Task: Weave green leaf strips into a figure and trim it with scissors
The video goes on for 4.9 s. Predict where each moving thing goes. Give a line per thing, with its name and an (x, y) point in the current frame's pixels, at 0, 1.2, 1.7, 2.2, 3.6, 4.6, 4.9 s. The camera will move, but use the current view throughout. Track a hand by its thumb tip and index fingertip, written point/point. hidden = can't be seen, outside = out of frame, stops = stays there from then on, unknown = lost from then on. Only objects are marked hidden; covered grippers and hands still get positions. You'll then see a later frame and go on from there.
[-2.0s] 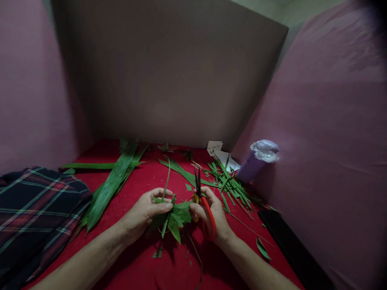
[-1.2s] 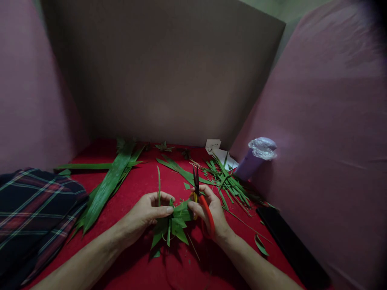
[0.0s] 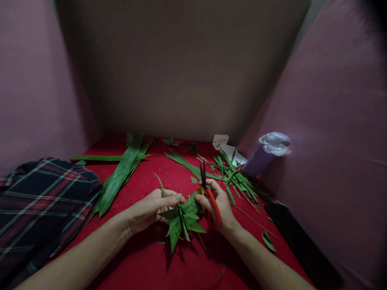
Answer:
woven green leaf figure: (181, 217) (189, 209) (192, 200) (189, 203) (151, 173) (160, 182) (160, 182)
red and yellow handled scissors: (205, 191) (213, 187) (218, 187) (217, 188) (196, 202) (194, 207) (194, 207)
left hand: (182, 196)/(187, 203) (173, 183)/(185, 191) (163, 175)/(181, 185) (173, 184)/(184, 192) (152, 169)/(151, 163) (160, 178)/(161, 171) (160, 177)/(161, 171)
right hand: (195, 195)/(202, 186) (203, 187)/(209, 181) (210, 184)/(216, 183) (208, 187)/(214, 181) (191, 215)/(196, 205) (190, 226)/(195, 212) (190, 225)/(194, 212)

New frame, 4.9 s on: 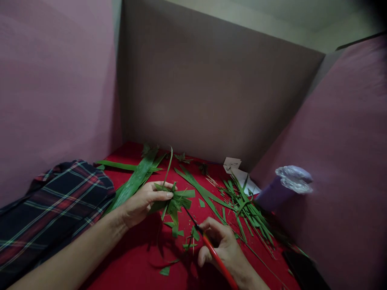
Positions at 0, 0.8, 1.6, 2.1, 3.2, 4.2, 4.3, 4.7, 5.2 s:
woven green leaf figure: (173, 200) (174, 202) (173, 201) (172, 198) (169, 196) (160, 199) (160, 200) (161, 204) (162, 198)
left hand: (174, 195)/(174, 188) (175, 198)/(175, 189) (174, 196)/(175, 188) (173, 194)/(174, 187) (171, 191)/(173, 185) (160, 193)/(165, 185) (160, 194)/(165, 186) (162, 199)/(167, 191) (164, 194)/(167, 188)
right hand: (197, 256)/(203, 241) (196, 254)/(203, 240) (205, 260)/(200, 239) (197, 256)/(202, 241) (200, 256)/(203, 241) (201, 253)/(204, 238) (201, 254)/(204, 238) (198, 247)/(203, 235) (200, 243)/(203, 231)

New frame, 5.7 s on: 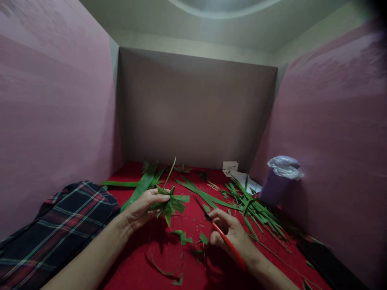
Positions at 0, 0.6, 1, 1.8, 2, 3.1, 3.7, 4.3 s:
woven green leaf figure: (169, 203) (170, 200) (168, 200) (170, 205) (170, 205) (174, 206) (178, 205) (184, 210)
red and yellow handled scissors: (212, 223) (212, 224) (210, 228) (210, 230) (210, 231) (209, 230) (210, 227) (210, 226)
left hand: (171, 197)/(172, 195) (169, 196)/(170, 192) (168, 195)/(169, 189) (170, 199)/(173, 192) (170, 200)/(173, 193) (174, 200)/(176, 194) (179, 200)/(178, 198) (184, 207)/(183, 198)
right hand: (209, 237)/(210, 227) (209, 236)/(211, 225) (210, 248)/(209, 232) (212, 249)/(209, 234) (211, 249)/(210, 234) (209, 249)/(209, 233) (204, 241)/(209, 229) (215, 237)/(205, 225)

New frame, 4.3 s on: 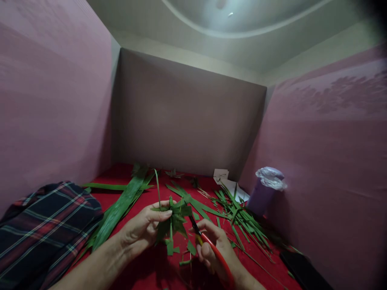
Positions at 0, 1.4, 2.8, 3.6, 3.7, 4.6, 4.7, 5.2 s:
woven green leaf figure: (173, 217) (182, 224) (184, 229) (186, 231) (186, 231) (188, 234) stops
red and yellow handled scissors: (199, 235) (198, 240) (196, 244) (197, 246) (198, 246) (198, 249) stops
left hand: (173, 214)/(173, 204) (182, 220)/(175, 212) (185, 224)/(177, 218) (187, 227)/(177, 221) (187, 228)/(177, 220) (190, 231)/(182, 224) stops
right hand: (203, 247)/(193, 234) (206, 242)/(194, 238) (200, 247)/(194, 248) (207, 255)/(191, 246) (206, 254)/(189, 243) (199, 253)/(189, 238) (199, 253)/(189, 238) (197, 254)/(192, 242)

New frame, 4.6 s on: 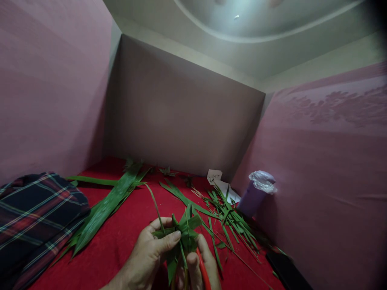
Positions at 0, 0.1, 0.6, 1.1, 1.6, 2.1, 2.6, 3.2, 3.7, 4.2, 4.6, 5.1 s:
right hand: (192, 254)/(181, 238) (192, 254)/(182, 239) (191, 255)/(184, 242) (199, 261)/(182, 241) (200, 255)/(185, 240) (201, 259)/(186, 236) (193, 264)/(183, 244) (198, 257)/(187, 239) (199, 253)/(188, 241) (201, 253)/(188, 247) (197, 249)/(187, 244) (202, 256)/(188, 242)

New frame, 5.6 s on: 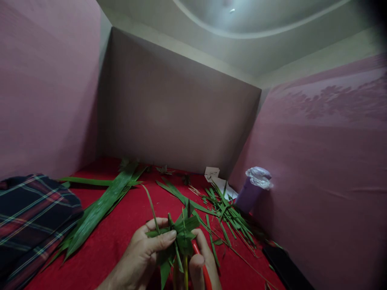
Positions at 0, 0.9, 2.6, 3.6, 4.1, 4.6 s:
woven green leaf figure: (177, 234) (179, 238) (165, 215) (170, 225) (171, 226) (171, 230)
left hand: (179, 232)/(168, 222) (181, 238)/(169, 226) (168, 212)/(158, 204) (173, 221)/(163, 211) (174, 222)/(164, 214) (176, 225)/(164, 217)
right hand: (198, 260)/(182, 243) (198, 253)/(181, 235) (195, 265)/(180, 247) unknown

